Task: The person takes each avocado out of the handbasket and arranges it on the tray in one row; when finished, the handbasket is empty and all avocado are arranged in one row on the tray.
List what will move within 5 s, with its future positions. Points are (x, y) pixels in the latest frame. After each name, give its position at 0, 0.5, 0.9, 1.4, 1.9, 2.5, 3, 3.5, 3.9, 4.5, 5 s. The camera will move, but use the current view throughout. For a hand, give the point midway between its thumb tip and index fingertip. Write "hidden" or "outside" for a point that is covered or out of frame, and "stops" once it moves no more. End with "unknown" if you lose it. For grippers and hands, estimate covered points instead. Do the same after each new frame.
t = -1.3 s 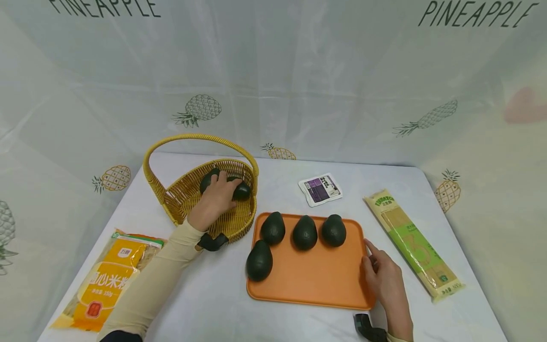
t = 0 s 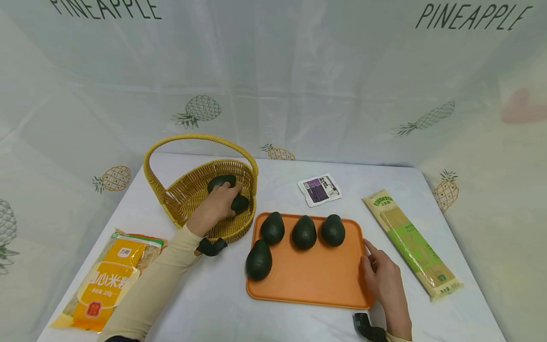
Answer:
dark green avocado: (237, 202) (237, 201) (235, 200) (234, 202) (237, 203) (243, 207) (247, 211) (258, 218) (265, 222) (275, 229) (283, 236)
left hand: (238, 203) (238, 201) (236, 201) (235, 201) (238, 202) (244, 204) (256, 210) (268, 218) (274, 222) (285, 229) (294, 239)

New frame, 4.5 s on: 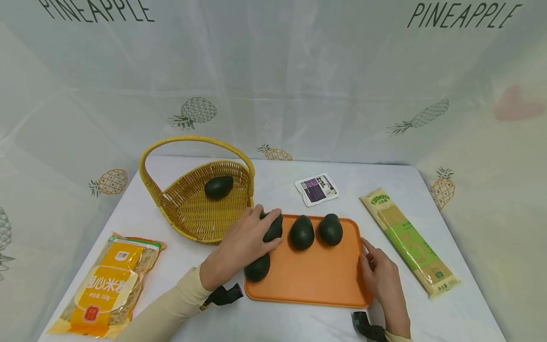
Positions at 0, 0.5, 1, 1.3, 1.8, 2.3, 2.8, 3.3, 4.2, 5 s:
dark green avocado: (272, 229) (280, 236) (286, 242) (288, 249) (294, 257) (295, 264) (294, 266) (293, 265) (290, 261) (290, 261)
left hand: (282, 229) (291, 239) (297, 247) (301, 253) (306, 261) (308, 271) (307, 273) (307, 272) (293, 251) (275, 231)

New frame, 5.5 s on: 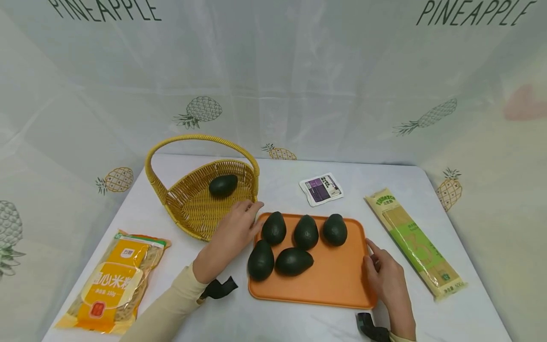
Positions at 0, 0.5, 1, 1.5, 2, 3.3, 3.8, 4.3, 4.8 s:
dark green avocado: (223, 185) (223, 185) (223, 185) (223, 185) (224, 186) (231, 192) (231, 196) stops
left hand: (263, 216) (250, 203) (239, 198) (226, 191) (224, 188) (228, 192) (233, 196) stops

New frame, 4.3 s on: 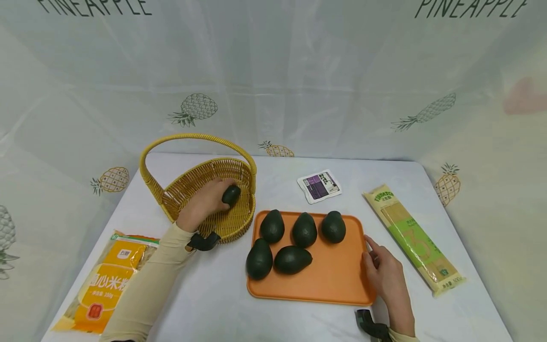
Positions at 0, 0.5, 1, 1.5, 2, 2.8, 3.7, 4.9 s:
dark green avocado: (228, 195) (230, 196) (231, 198) (233, 202) (238, 206) (248, 210) (259, 212) (273, 219)
left hand: (232, 196) (233, 197) (235, 200) (237, 205) (242, 207) (252, 211) (265, 215) (281, 222)

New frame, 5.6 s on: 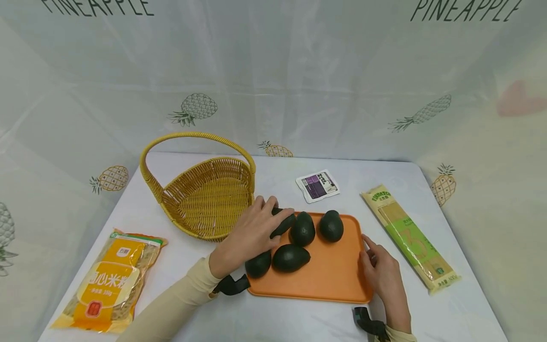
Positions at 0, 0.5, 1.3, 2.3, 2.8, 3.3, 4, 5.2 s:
dark green avocado: (281, 223) (292, 227) (314, 238) (339, 257) (337, 263) (334, 263) (330, 264) (327, 262)
left hand: (288, 226) (299, 232) (320, 242) (348, 262) (352, 275) (352, 272) (336, 268) (336, 279)

